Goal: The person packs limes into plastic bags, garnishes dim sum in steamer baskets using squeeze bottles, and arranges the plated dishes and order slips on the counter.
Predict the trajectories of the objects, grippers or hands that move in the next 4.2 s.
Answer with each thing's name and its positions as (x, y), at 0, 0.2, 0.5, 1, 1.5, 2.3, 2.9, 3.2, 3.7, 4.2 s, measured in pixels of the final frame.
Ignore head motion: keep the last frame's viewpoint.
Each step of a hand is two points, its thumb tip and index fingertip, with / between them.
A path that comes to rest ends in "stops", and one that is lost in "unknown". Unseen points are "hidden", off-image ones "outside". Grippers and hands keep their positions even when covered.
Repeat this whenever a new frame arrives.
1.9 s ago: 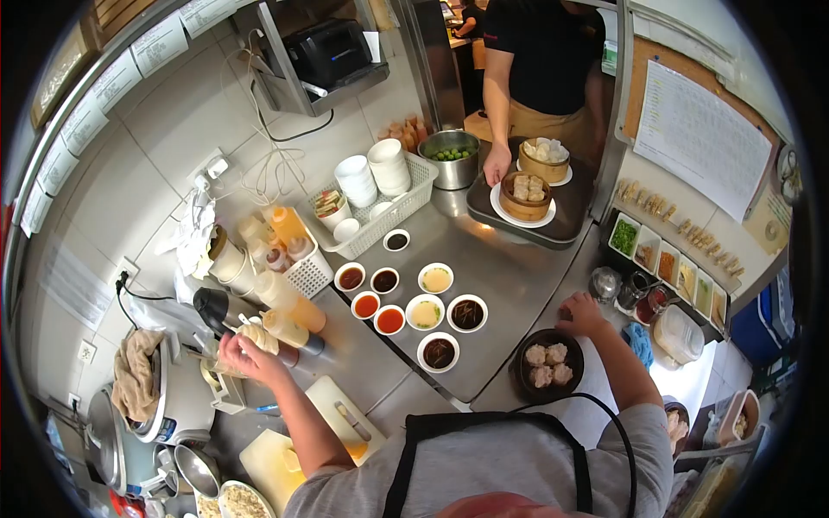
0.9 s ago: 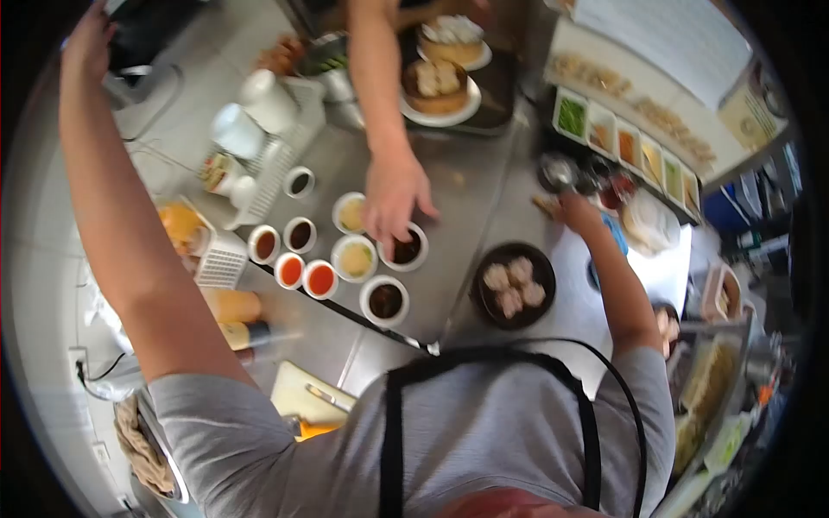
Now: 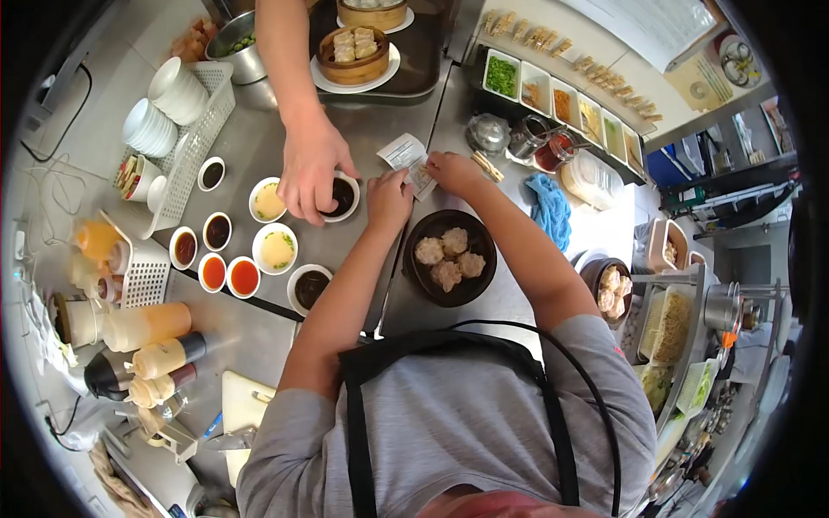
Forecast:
wooden clothespin: (486, 167) (486, 167) (486, 167) hidden hidden (467, 163) (467, 167) (570, 283) (573, 309) hidden
right hand: (430, 168)/(432, 164) (432, 165)/(435, 160) (418, 176)/(417, 169) (454, 163)/(459, 155) (463, 162)/(464, 157) (462, 168)/(468, 160) (449, 157)/(433, 141) (472, 207)/(440, 176) (483, 241)/(463, 233) (589, 60)/(590, 59)

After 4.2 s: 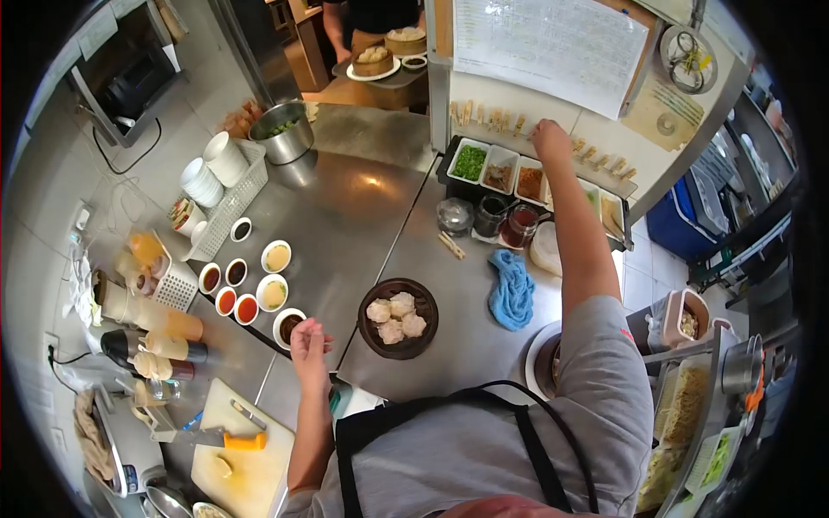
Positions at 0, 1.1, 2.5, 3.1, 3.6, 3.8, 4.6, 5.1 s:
wooden clothespin: (451, 245) (534, 128) hidden hidden hidden hidden hidden hidden
left hand: (317, 329)/(313, 321) (347, 341)/(347, 338) (345, 339)/(347, 335) (346, 339)/(347, 335) (345, 339)/(347, 335) (345, 340)/(347, 335) (344, 335)/(347, 332) (343, 332)/(346, 330)
right hand: (537, 129)/(540, 129) (537, 118)/(542, 109) (530, 104)/(530, 104) (530, 122)/(533, 116) (528, 123)/(531, 121) (528, 124)/(531, 122) (556, 119)/(554, 116) (529, 128)/(533, 125)

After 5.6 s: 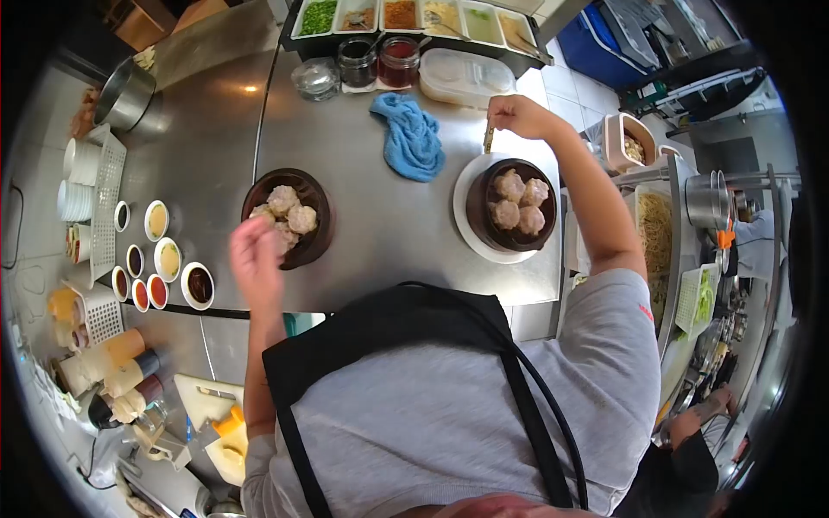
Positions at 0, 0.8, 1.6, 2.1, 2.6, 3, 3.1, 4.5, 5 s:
dark steamer basket of dumplings: (514, 205) (510, 221) (428, 222) (286, 209) (181, 140) (190, 118) (195, 118) (200, 127) (200, 127)
round white plate: (499, 211) (493, 226) (426, 232) (291, 219) (191, 157) (197, 129) (201, 129) (211, 136) (211, 136)
wooden clothespin: (490, 135) (502, 152) (373, 118) (249, 106) (171, 70) (189, 65) (193, 67) (208, 76) (208, 76)
left hand: (266, 233)/(260, 218) (453, 208)/(447, 202) (358, 205)/(373, 205) (226, 224)/(242, 213) (114, 301)/(122, 282) (121, 374)/(122, 361) (119, 372)/(121, 359) (129, 341)/(128, 331) (153, 327)/(152, 318)
right hand: (493, 124)/(493, 125) (528, 174)/(521, 170) (472, 157)/(451, 158) (379, 203)/(343, 152) (249, 141)/(233, 107) (235, 120)/(233, 95) (239, 120)/(236, 96) (243, 87)/(241, 95) outside

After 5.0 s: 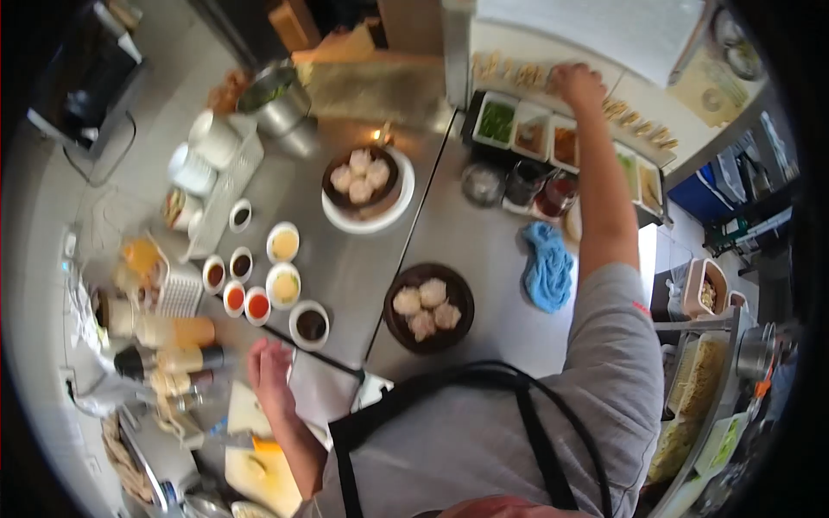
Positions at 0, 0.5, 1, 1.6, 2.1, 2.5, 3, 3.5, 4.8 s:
left hand: (264, 352)/(263, 341) (336, 367)/(330, 355) outside outside outside outside unknown
right hand: (559, 73)/(562, 69) (547, 64)/(551, 54) (367, 108)/(367, 90) outside outside unknown

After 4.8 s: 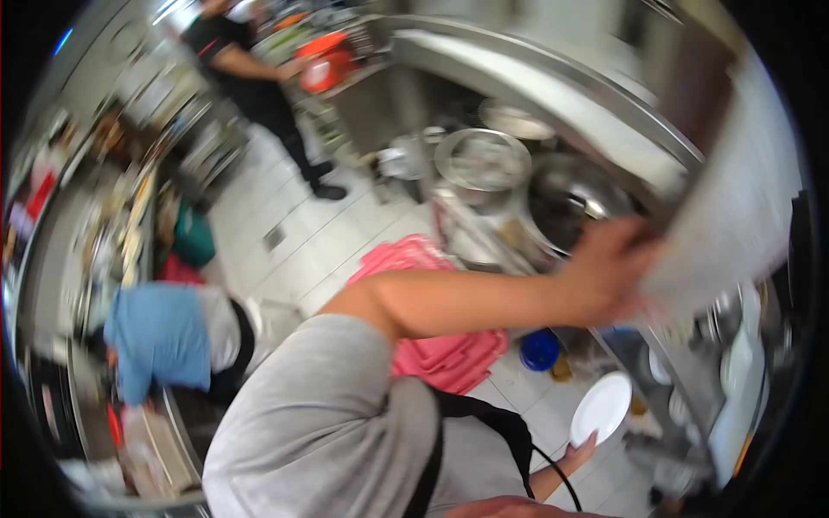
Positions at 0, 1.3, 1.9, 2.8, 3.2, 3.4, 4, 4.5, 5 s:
pale squeeze bottle with wrapped top: hidden hidden hidden (119, 204) (119, 204) (119, 204) (119, 204) (118, 204) (125, 166)
round white plate: (601, 409) (234, 176) (185, 163) (178, 130) (181, 129) (183, 134) (175, 148) stops
left hand: (641, 308)/(660, 242) (162, 224)/(162, 227) (154, 206)/(155, 209) (155, 158)/(156, 160) (161, 147)/(161, 152) (157, 147)/(157, 151) (157, 144)/(157, 151) (123, 202)/(118, 207) (129, 166)/(122, 170)
right hand: (598, 431)/(596, 428) (223, 165)/(225, 167) (179, 152)/(182, 154) (175, 121)/(177, 119) (177, 122)/(178, 119) (179, 125)/(181, 123) (169, 134)/(173, 137) stops

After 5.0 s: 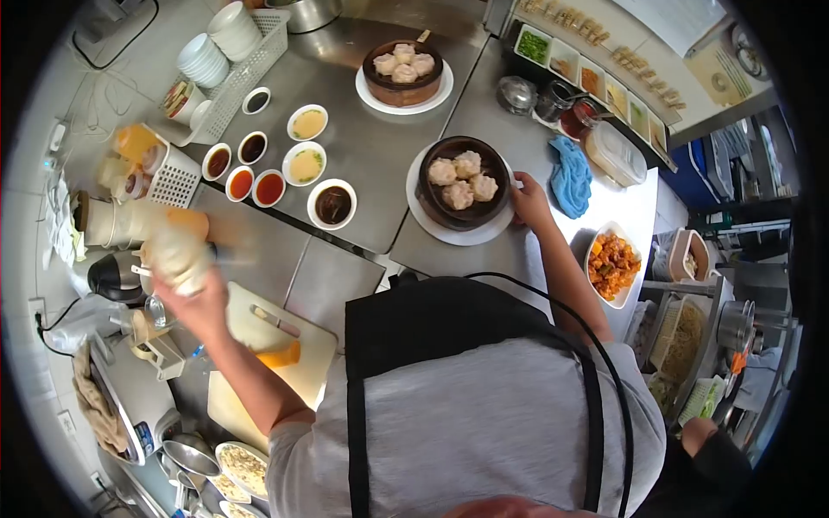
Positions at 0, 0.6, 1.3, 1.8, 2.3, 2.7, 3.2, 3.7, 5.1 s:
pale squeeze bottle with wrapped top: (179, 256) (366, 205) (405, 210) (166, 309) (155, 312) (147, 314) stops
dark steamer basket of dumplings: (403, 71) (403, 71) (403, 71) (403, 71) (403, 71) (403, 71) (398, 51) (396, 31) (392, 21)
round white plate: (404, 85) (404, 85) (404, 85) (404, 85) (404, 85) (404, 85) (398, 62) (395, 39) (393, 32)
wooden clothespin: (424, 36) (424, 36) (424, 36) (424, 36) (424, 36) (424, 36) (421, 21) (421, 6) outside
left hand: (209, 260)/(160, 258) (385, 216)/(407, 170) (414, 227)/(407, 175) (182, 292)/(158, 317) (162, 304)/(148, 332) (43, 169)/(37, 168) unknown
right hand: (509, 187)/(512, 177) (511, 190)/(511, 181) (510, 188)/(507, 182) (511, 187)/(513, 176) (514, 190)/(512, 185) (463, 101)/(459, 101) (437, 68)/(434, 71) (427, 48)/(425, 53) (439, 100)/(430, 102)

